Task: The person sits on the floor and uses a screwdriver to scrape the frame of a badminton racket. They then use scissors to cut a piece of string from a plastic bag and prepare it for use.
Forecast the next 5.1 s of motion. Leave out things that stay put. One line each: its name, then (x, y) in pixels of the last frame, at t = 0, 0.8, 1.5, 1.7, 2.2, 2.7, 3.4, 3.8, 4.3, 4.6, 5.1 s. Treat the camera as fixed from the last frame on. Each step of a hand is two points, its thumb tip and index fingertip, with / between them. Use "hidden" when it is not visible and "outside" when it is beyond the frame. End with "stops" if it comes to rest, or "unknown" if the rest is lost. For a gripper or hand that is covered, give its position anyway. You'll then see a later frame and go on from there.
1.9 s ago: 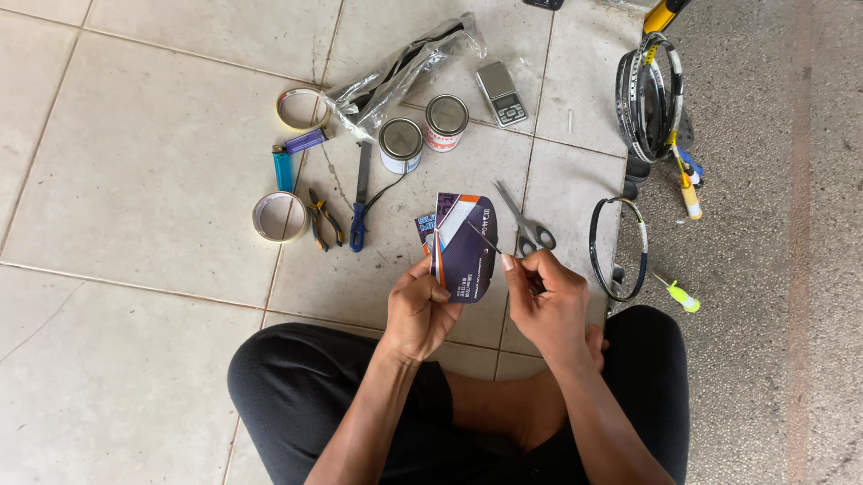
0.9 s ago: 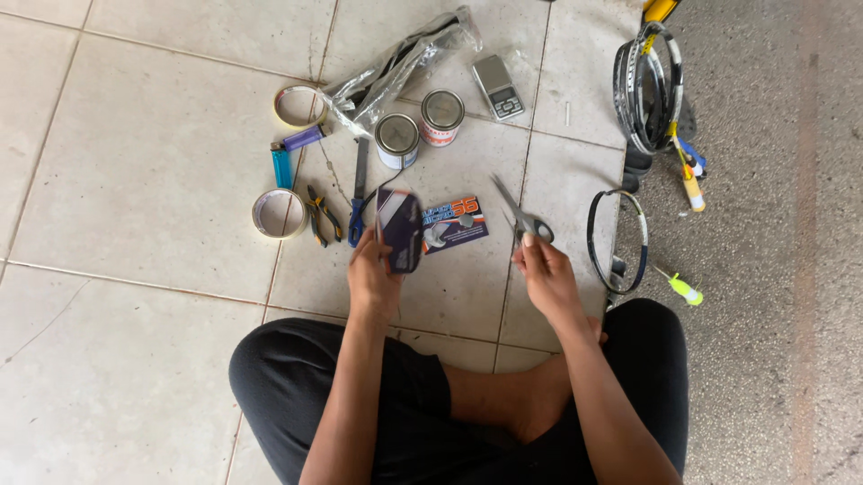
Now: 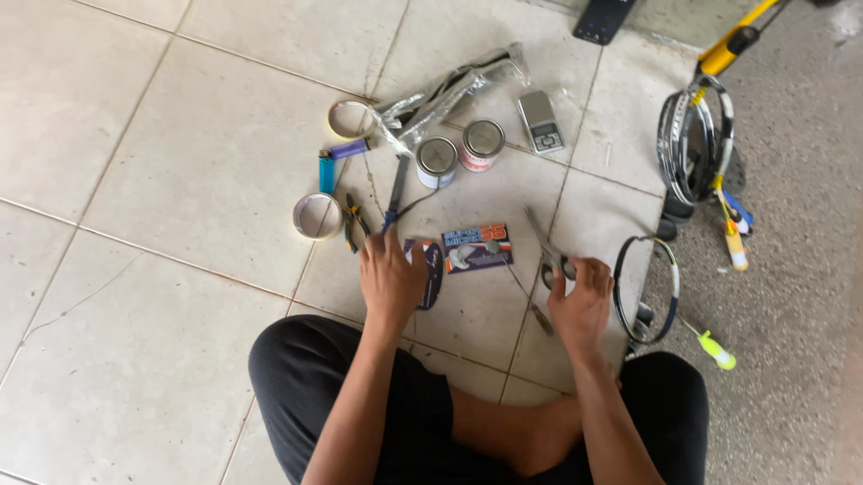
thin black fibre strip: hidden hidden (453, 50) (447, 62) (440, 92) (421, 106) (427, 112) (417, 121) (415, 124) (415, 131) (482, 198)
left hand: (418, 248)/(391, 228) (447, 118)/(433, 81) (429, 62)/(432, 69) (412, 84)/(413, 94) (419, 127)/(405, 120) (402, 139)/(392, 132) (404, 136)/(405, 130) (405, 153)/(404, 154) (403, 154)/(399, 152) (401, 158)/(398, 159) (489, 265)/(496, 273)
right hand: (560, 269)/(569, 264) (553, 268)/(565, 265) (551, 265)/(563, 260) (548, 267)/(563, 261) (560, 270)/(572, 266) (556, 271)/(568, 272) (566, 262)/(579, 255) (554, 242)/(561, 233) (529, 249)/(531, 238) (533, 246)/(537, 237) (529, 224)/(493, 225)

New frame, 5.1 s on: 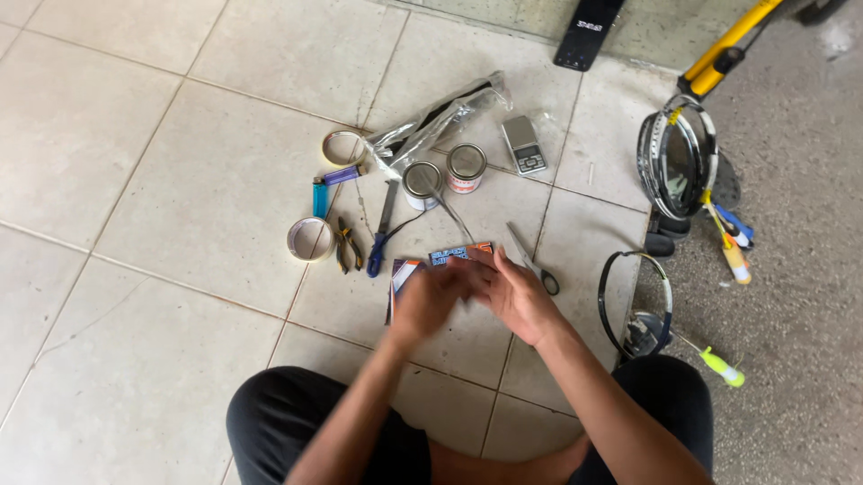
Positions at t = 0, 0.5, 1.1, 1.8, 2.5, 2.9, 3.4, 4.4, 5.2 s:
thin black fibre strip: (454, 220) (520, 356) (493, 368) (477, 353) (463, 307) (464, 303) (484, 343) (489, 369) (496, 343)
left hand: (463, 284)/(470, 291) (479, 313)/(500, 307) (453, 298)/(493, 293) (473, 349)/(472, 366) (447, 283)/(460, 281) (464, 294)/(472, 288) (498, 334)/(501, 339) (491, 332)/(504, 344) (483, 321)/(509, 325)
right hand: (494, 243)/(462, 244) (505, 315)/(497, 329) (504, 297)/(485, 304) (477, 357)/(463, 354) (473, 328)/(461, 343) (474, 326)/(463, 346) (497, 332)/(483, 306) (500, 321)/(496, 310) (513, 313)/(507, 307)

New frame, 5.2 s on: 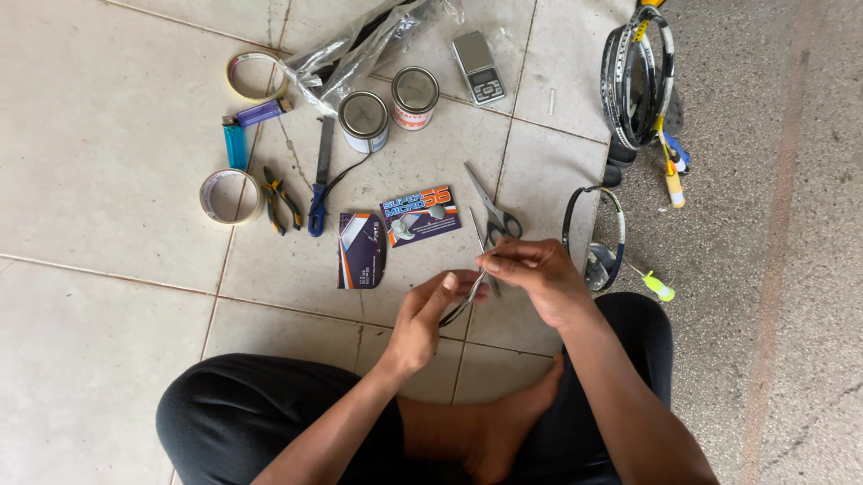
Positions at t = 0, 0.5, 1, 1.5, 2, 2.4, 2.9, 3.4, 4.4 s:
black-handled scissors: (494, 212) (494, 212) (494, 211) (539, 214) (546, 297) (505, 304) (486, 309) stops
thin black fibre strip: (468, 299) (446, 308) (434, 313) (430, 301) (421, 299) (431, 302) (446, 306) stops
left hand: (453, 278)/(480, 277) (458, 292)/(435, 269) (439, 288)/(435, 292) (432, 286)/(439, 262) (431, 294)/(433, 271) (438, 306)/(444, 279) (453, 319)/(458, 288) (452, 317)/(459, 286) (444, 321)/(451, 289)
right hand: (485, 265)/(478, 259) (496, 226)/(500, 210) (496, 237)/(513, 234) (563, 240)/(538, 223) (569, 337)/(562, 317) (530, 338)/(550, 310) (517, 343)/(535, 321) stops

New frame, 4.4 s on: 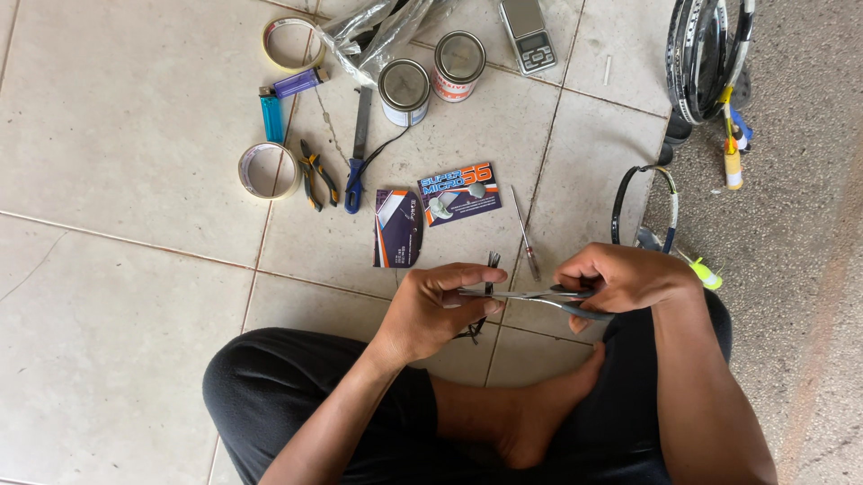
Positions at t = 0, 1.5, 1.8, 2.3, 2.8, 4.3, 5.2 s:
black-handled scissors: (534, 296) (484, 302) stops
thin black fibre strip: (488, 292) (467, 280) (462, 264) (502, 247) (489, 245) (482, 254) (481, 279)
left hand: (490, 307)/(500, 274) (472, 278)/(467, 233) (466, 261)/(460, 217) (478, 253)/(497, 230) (477, 265)/(487, 237) (481, 255)/(486, 247) (485, 266)/(492, 271)
right hand: (562, 326)/(590, 304) (480, 279)/(472, 286) (469, 286)/(462, 284) (504, 260)/(492, 261) (491, 261)/(486, 263) (485, 272)/(482, 278) (524, 255)/(503, 233)

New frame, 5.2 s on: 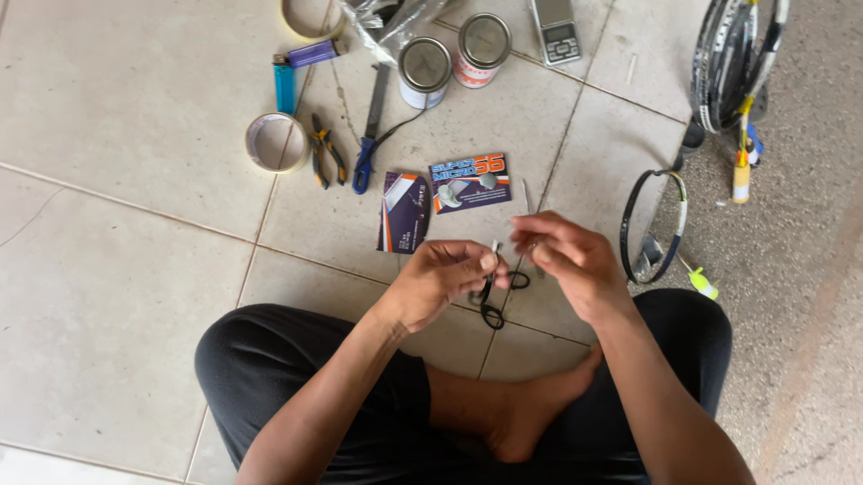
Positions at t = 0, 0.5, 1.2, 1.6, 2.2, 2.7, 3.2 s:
black-handled scissors: (487, 292) (487, 292) (487, 292) (488, 292) (584, 269) (560, 297) (539, 297)
thin black fibre strip: (489, 272) (510, 288) (496, 273) (467, 254) (470, 256) (484, 276) (500, 291)
left hand: (495, 259)/(501, 265) (507, 261)/(521, 270) (474, 265)/(513, 255) (451, 249)/(477, 225) (477, 273)/(480, 238) (488, 299)/(498, 261) (501, 314)/(517, 274)
right hand: (536, 251)/(516, 227) (523, 252)/(518, 257) (516, 248)/(503, 237) (512, 305)/(523, 284) (601, 319)/(601, 298) (583, 334)/(595, 309) (569, 343)/(565, 318)

